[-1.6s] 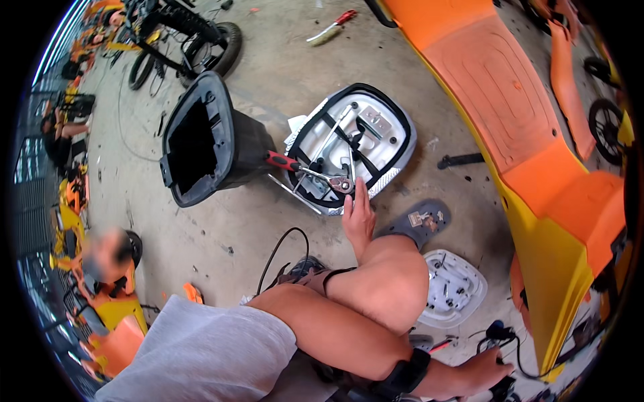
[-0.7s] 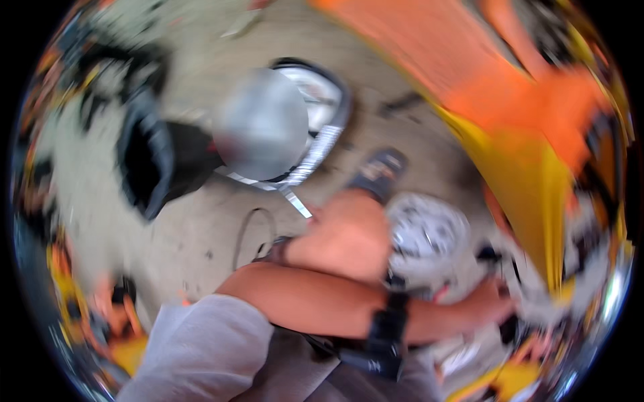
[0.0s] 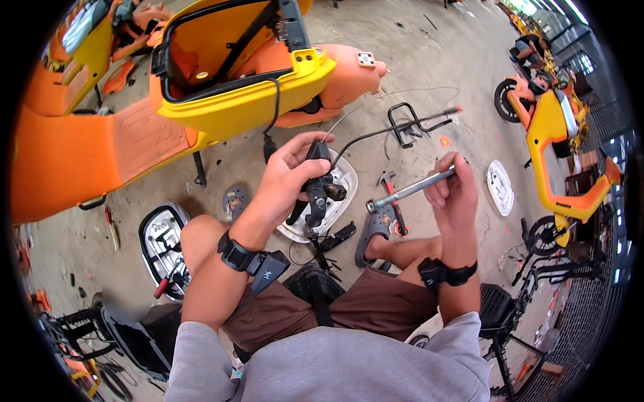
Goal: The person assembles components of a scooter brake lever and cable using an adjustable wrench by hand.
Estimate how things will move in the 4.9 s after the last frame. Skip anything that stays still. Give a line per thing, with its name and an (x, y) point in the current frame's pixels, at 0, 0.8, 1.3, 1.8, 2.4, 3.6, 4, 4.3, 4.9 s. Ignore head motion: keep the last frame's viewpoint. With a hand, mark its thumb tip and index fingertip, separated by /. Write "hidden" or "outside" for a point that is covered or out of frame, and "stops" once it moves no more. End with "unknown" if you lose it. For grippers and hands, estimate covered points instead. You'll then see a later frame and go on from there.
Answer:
black brake lever assembly with cable: (318, 187) (333, 201) (341, 203) (349, 200) (343, 211) (333, 199) (326, 198) (324, 196) (329, 192)
long silver bolt with nut: (413, 188) (365, 213) (378, 200) (370, 204) (355, 208) (350, 198) (350, 191) (348, 188) (365, 197)
left hand: (326, 164)/(330, 139) (342, 176)/(347, 163) (352, 192)/(350, 166) (350, 221)/(353, 170) (351, 230)/(345, 198) (356, 211)/(332, 182) (343, 201)/(325, 174) (349, 211)/(321, 173) (350, 218)/(331, 150)
right hand: (449, 158)/(435, 173) (375, 187)/(369, 196) (358, 202)/(360, 195) (381, 164)/(368, 179) (363, 163)/(352, 177) (353, 174)/(351, 170) (352, 178)/(354, 168) (350, 180)/(357, 166) (361, 196)/(366, 171)

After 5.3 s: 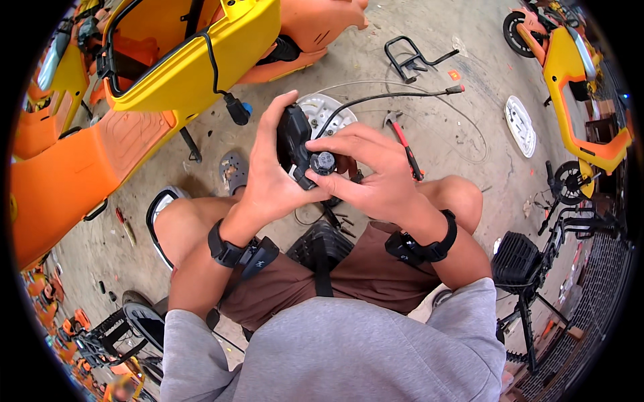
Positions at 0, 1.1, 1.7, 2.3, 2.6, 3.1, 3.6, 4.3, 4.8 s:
black brake lever assembly with cable: (298, 146) (287, 134) (285, 90) (287, 87) (277, 91) (285, 85) (306, 95) (292, 95) (284, 90)
long silver bolt with nut: (323, 164) (305, 152) (309, 135) (324, 123) (314, 123) (338, 122) (343, 98) (320, 101) (324, 83)
left hand: (332, 184)/(292, 94) (332, 159)/(277, 77) (317, 90)/(282, 71) (324, 80)/(281, 73) (310, 75)/(290, 77) (340, 87)/(259, 57) (353, 108)/(278, 55) (343, 109)/(263, 49) (334, 103)/(253, 49)
right hand: (320, 177)/(315, 146) (340, 148)/(330, 117) (315, 160)/(316, 156) (328, 148)/(335, 168) (321, 150)/(332, 169) (336, 148)/(343, 155) (331, 151)/(331, 143) (339, 134)/(323, 137) (350, 118)/(315, 130)

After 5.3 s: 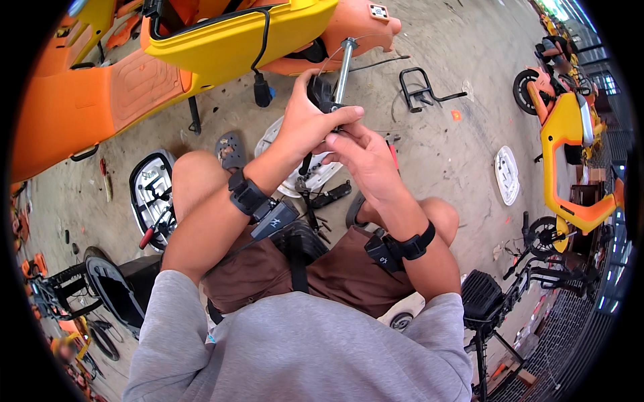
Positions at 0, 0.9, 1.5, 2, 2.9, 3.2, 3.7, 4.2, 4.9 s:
black brake lever assembly with cable: (323, 98) (333, 116) (344, 125) (347, 120) (355, 139) (351, 142) (357, 136) (371, 129) (375, 129)
long silver bolt with nut: (343, 74) (318, 78) (326, 90) (324, 82) (312, 104) (313, 109) (314, 111) (337, 104) (338, 93)
left hand: (357, 110)/(318, 74) (342, 90)/(339, 96) (336, 105)/(359, 100) (320, 90)/(339, 72) (317, 83)/(321, 90) (321, 89)/(321, 96) (327, 93)/(322, 99) (340, 151)/(348, 92) (348, 145)/(349, 89)
right hand: (335, 137)/(323, 123) (327, 142)/(316, 154) (360, 125)/(341, 153) (359, 118)/(340, 147) (368, 142)/(344, 174) (366, 144)/(343, 179) (374, 138)/(348, 168) (390, 130)/(362, 161) (386, 133)/(351, 154)

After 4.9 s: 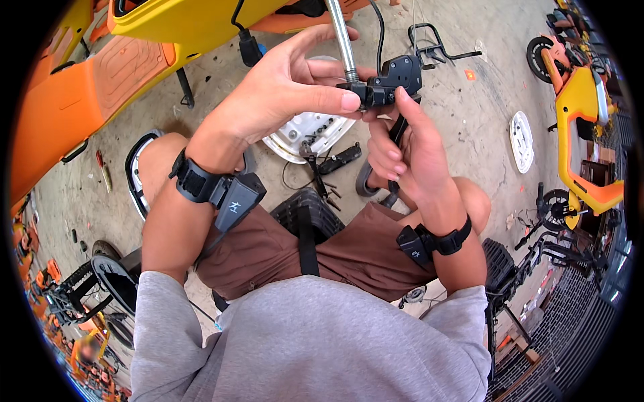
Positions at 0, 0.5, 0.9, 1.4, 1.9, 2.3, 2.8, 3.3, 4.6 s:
black brake lever assembly with cable: (392, 83) (388, 89) (381, 92) (370, 97) (367, 101) (371, 100) (370, 104) (373, 107) (374, 98)
long silver bolt with nut: (342, 40) (337, 37) (319, 37) (303, 48) (302, 41) (312, 44) (313, 54) (325, 57) (345, 76)
left hand: (359, 104)/(355, 36) (355, 115)/(353, 40) (343, 115)/(348, 61) (325, 124)/(336, 79) (333, 77)/(342, 91) (341, 80)/(348, 85) (331, 58)/(331, 62) (345, 66)/(336, 70) (355, 83)/(344, 72)
right hand: (405, 89)/(363, 115) (387, 91)/(356, 90) (374, 98)/(348, 106) (361, 103)/(346, 110) (362, 108)/(344, 114) (361, 110)/(349, 121) (355, 113)/(354, 125) (355, 114)/(362, 127) (369, 104)/(344, 96)

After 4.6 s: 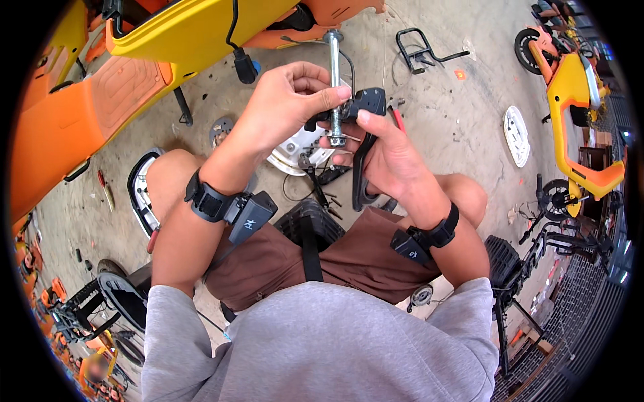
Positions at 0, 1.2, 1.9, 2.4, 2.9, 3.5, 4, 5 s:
black brake lever assembly with cable: (364, 107) (388, 95) (385, 99) (380, 102) (376, 105) (364, 104) stops
long silver bolt with nut: (335, 87) (360, 66) (354, 64) (356, 62) (345, 57) (340, 69) (336, 71) (344, 76)
left hand: (345, 93)/(334, 84) (332, 137)/(331, 97) (349, 144)/(335, 97) (346, 115)/(335, 94) (337, 128)/(328, 90) (327, 135)/(321, 94) (322, 125)/(332, 95) (342, 133)/(331, 94)
right hand: (360, 112)/(336, 107) (373, 108)/(357, 99) (366, 125)/(357, 105) (354, 125)/(357, 100) (353, 117)/(352, 101) (332, 119)/(346, 100) (329, 120)/(344, 100) (352, 100)/(340, 100)

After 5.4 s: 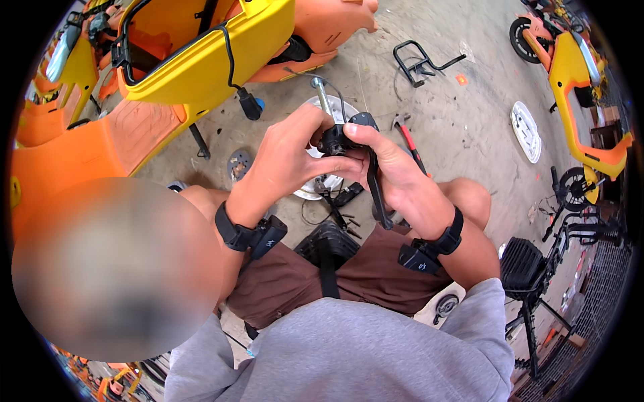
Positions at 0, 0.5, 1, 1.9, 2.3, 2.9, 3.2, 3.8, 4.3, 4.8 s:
black brake lever assembly with cable: (352, 135) (355, 133) (391, 119) (381, 120) (364, 120) (361, 138) (367, 144) (380, 134) (374, 130) (370, 125)
long silver bolt with nut: (324, 104) (335, 93) (382, 73) (390, 78) (370, 75) (351, 84) (349, 93) (375, 88) (370, 99) (377, 99)
left hand: (349, 163)/(327, 132) (350, 157)/(337, 120) (369, 129)/(368, 147) (354, 141)/(347, 127) (352, 134)/(337, 120) (357, 167)/(357, 100) (353, 171)/(362, 129) (366, 148)/(362, 111) (372, 130)/(365, 103) (372, 125)/(364, 100)
right hand: (350, 126)/(332, 134) (359, 118)/(336, 126) (401, 109)/(371, 112) (376, 124)/(363, 111) (388, 113)/(351, 108) (382, 133)/(336, 122) (375, 143)/(354, 148) (378, 126)/(364, 128) (392, 113)/(357, 118) (384, 114)/(359, 117)

